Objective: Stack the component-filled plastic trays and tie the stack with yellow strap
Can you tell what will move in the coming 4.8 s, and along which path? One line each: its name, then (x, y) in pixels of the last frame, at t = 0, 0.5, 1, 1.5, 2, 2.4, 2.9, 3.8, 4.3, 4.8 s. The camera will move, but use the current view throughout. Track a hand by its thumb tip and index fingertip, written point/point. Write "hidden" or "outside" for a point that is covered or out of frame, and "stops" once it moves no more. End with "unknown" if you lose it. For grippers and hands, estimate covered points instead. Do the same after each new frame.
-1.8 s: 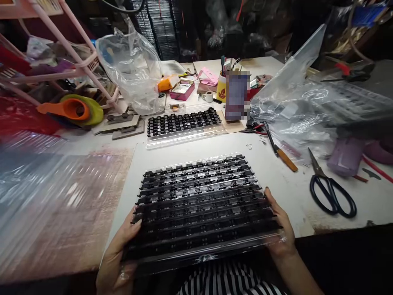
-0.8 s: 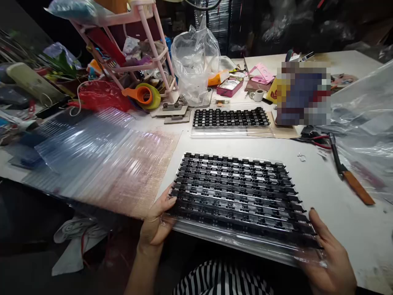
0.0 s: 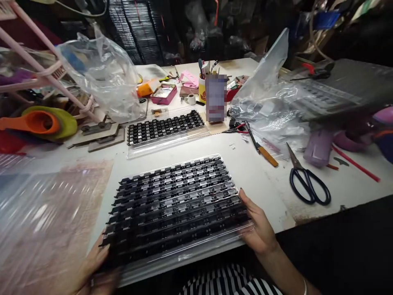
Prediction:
clear ribbed plastic tray: (175, 209) (182, 199) (185, 197) (182, 196) (182, 189) (178, 191) (177, 190) (182, 187) (181, 192) (178, 192)
batch of black component strips: (175, 206) (182, 195) (185, 194) (181, 193) (182, 188) (178, 188) (177, 187) (182, 183) (180, 189) (178, 189)
right hand: (237, 190)/(226, 186) (247, 186)/(234, 180) (247, 195)/(241, 183) (246, 200)/(239, 188) (244, 193)/(240, 183) (243, 189)/(236, 181) (244, 192)/(235, 179) (247, 189)/(240, 181) (251, 192)/(238, 186) (246, 197)/(238, 199)

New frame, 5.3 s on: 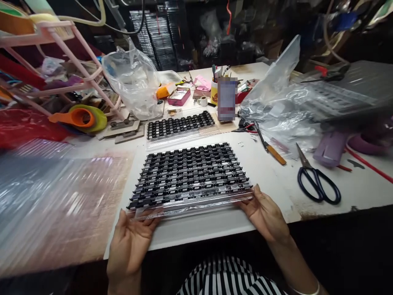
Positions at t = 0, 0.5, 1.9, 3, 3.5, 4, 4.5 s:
clear ribbed plastic tray: (190, 176) (192, 178) (184, 185) (182, 224) (186, 228) (188, 210) (192, 197)
batch of black component strips: (190, 173) (192, 174) (185, 180) (183, 222) (186, 225) (188, 207) (193, 194)
left hand: (130, 211)/(138, 199) (127, 209)/(134, 191) (125, 214)/(132, 209) (121, 254)/(125, 229) (144, 213)/(139, 190) (155, 179)/(153, 155) (129, 197)/(129, 186)
right hand: (255, 184)/(243, 186) (256, 184)/(247, 191) (261, 190)/(249, 188) (235, 249)/(235, 266) (239, 252)/(224, 241) outside/(194, 284) (251, 184)/(247, 174)

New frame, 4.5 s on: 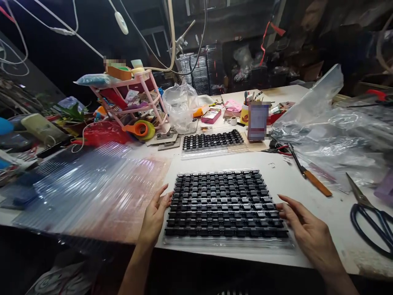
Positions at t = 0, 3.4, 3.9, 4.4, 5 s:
clear ribbed plastic tray: (111, 197) (107, 187) (98, 220) (170, 210) (229, 202)
left hand: (170, 194)/(168, 185) (106, 249)/(95, 257) (165, 243)/(155, 241) unknown
right hand: (284, 207)/(279, 197) (292, 229)/(283, 217) unknown

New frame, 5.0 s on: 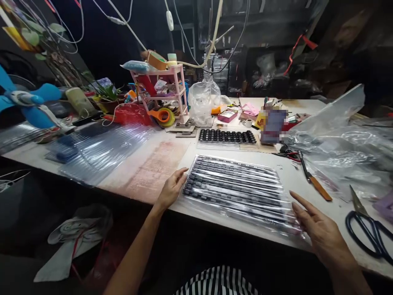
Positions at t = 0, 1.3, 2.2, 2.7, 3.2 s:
clear ribbed plastic tray: (235, 194) (235, 194) (248, 218) (236, 222) (234, 185)
clear ribbed plastic tray: (235, 190) (230, 184) (246, 215) (233, 220) (228, 193)
batch of black component strips: (235, 192) (235, 192) (248, 216) (236, 221) (233, 189)
left hand: (187, 176)/(188, 169) (234, 180)/(232, 162) (191, 232)/(209, 216) (170, 208)/(182, 196) (166, 176)/(169, 175)
right hand: (291, 203)/(290, 191) (237, 182)/(236, 164) (287, 191)/(277, 181) (309, 254)/(286, 226) (318, 211)/(296, 198)

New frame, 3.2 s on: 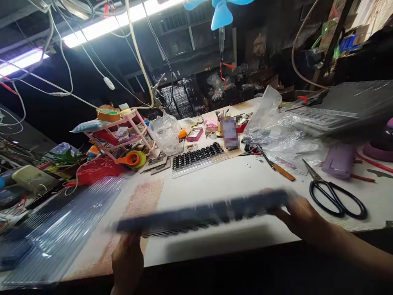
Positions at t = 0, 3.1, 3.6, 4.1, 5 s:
clear ribbed plastic tray: (206, 211) (213, 205) (213, 205) (213, 205) (222, 213)
clear ribbed plastic tray: (206, 220) (213, 213) stops
batch of black component strips: (206, 216) (213, 211) stops
left hand: (138, 231)/(145, 226) (162, 234)/(173, 230) (160, 239)/(170, 229) (165, 229)/(170, 219) (169, 230)/(172, 217)

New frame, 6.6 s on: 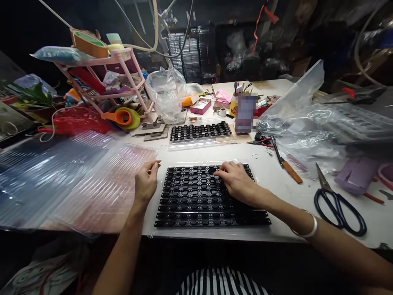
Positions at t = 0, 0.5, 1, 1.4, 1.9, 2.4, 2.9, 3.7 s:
left hand: (157, 163)/(160, 161) (163, 169)/(166, 164) (169, 169)/(169, 162) (164, 188)/(159, 175) (161, 192)/(159, 180) (176, 210)/(168, 186) (164, 205)/(158, 185) (174, 224)/(167, 198)
right hand: (225, 176)/(215, 177) (228, 170)/(217, 173) (278, 185)/(270, 177) (272, 187)/(265, 178) (260, 188)/(254, 176) (266, 191)/(261, 179) (266, 195)/(262, 183) (267, 200)/(263, 186)

